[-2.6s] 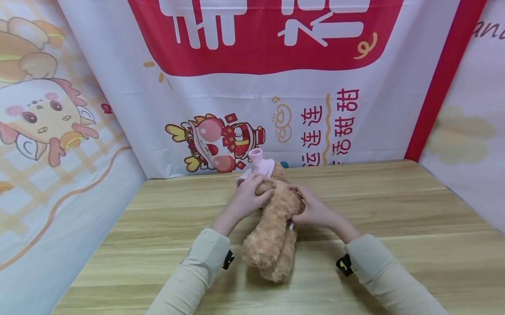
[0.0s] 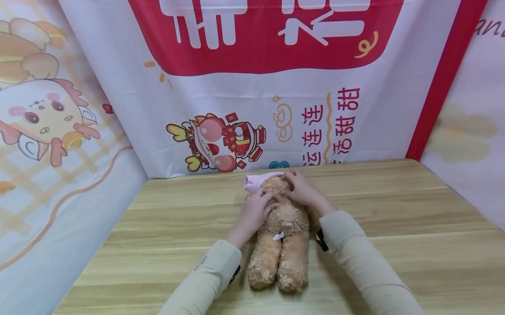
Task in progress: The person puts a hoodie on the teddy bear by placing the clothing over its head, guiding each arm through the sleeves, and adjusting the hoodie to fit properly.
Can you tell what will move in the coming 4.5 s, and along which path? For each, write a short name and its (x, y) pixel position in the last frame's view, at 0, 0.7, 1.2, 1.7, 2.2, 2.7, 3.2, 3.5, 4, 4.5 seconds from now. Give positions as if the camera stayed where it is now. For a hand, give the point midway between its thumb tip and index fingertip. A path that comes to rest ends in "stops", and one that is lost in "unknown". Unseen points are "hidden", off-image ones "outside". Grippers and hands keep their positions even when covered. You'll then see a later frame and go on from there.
small pink hoodie: (259, 181) (270, 180) (276, 183) (276, 181) (278, 180) (278, 181) (274, 182) (274, 183) (275, 188) (276, 188)
left hand: (275, 201) (269, 187) (267, 191) (265, 187) (265, 183) (266, 186) (274, 197) (276, 193) (278, 196) (271, 185)
right hand: (279, 187) (282, 189) (284, 188) (282, 188) (290, 178) (285, 188) (287, 181) (284, 186) (280, 191) (280, 185)

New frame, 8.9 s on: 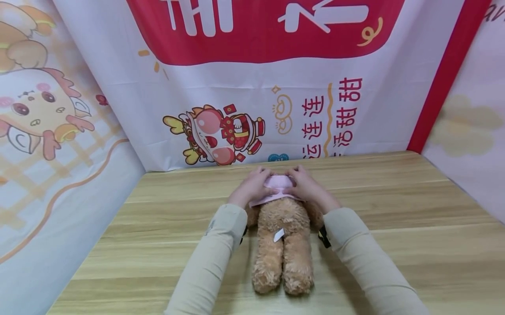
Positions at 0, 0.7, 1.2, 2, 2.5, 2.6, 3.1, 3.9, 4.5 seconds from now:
brown teddy bear: (282, 223) (282, 222) (282, 223) (285, 228) (283, 220) (282, 220) (275, 206) (275, 206) (269, 204)
small pink hoodie: (279, 187) (279, 187) (278, 190) (283, 193) (281, 186) (279, 185) (267, 176) (270, 178) (270, 181)
left hand: (274, 182) (272, 183) (269, 183) (275, 186) (269, 183) (266, 179) (262, 182) (267, 194) (263, 194)
right hand: (279, 183) (282, 186) (282, 185) (288, 179) (292, 170) (287, 169) (282, 184) (278, 196) (279, 198)

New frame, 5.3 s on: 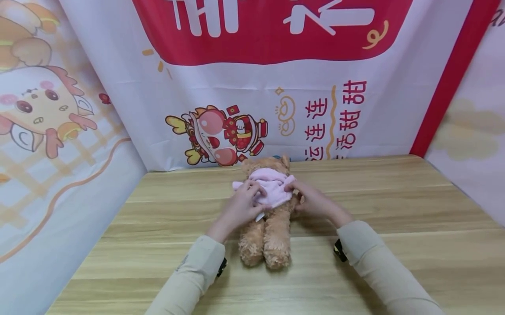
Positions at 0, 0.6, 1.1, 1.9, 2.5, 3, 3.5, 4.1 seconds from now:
brown teddy bear: (269, 207) (269, 206) (270, 206) (281, 212) (283, 215) (290, 207) stops
small pink hoodie: (270, 187) (269, 187) (270, 185) (284, 192) (285, 197) (292, 193) stops
left hand: (265, 201) (258, 196) (259, 191) (259, 196) (262, 197) (259, 205) (261, 199) (285, 199)
right hand: (286, 199) (290, 199) (293, 196) (289, 166) (289, 172) (314, 169) (307, 165) (299, 169)

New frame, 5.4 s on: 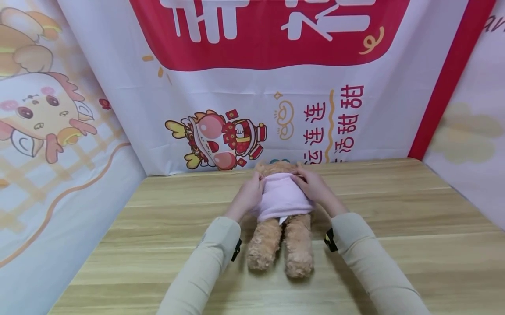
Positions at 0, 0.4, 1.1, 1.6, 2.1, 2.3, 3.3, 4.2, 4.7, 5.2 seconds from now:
small pink hoodie: (282, 197) (284, 201) (283, 199) (284, 199) (283, 201) (283, 201) (280, 196) (284, 190) (278, 189) (271, 177)
left hand: (263, 180) (271, 190) (267, 185) (271, 182) (266, 191) (265, 191) (268, 187) (277, 194) (272, 199) (268, 178)
right hand: (287, 176) (289, 186) (288, 176) (290, 174) (295, 190) (304, 194) (295, 199) (298, 185) (287, 182) (281, 181)

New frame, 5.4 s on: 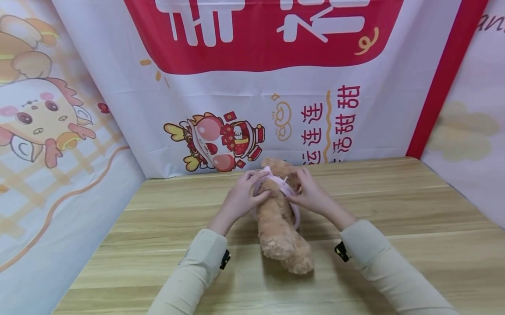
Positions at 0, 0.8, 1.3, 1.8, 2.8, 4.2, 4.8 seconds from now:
small pink hoodie: (276, 183) (273, 190) (277, 188) (276, 188) (275, 191) stops
left hand: (265, 182) (253, 188) (255, 194) (258, 193) (253, 200) (262, 198) (259, 197)
right hand: (282, 189) (290, 206) (297, 199) (286, 194) stops

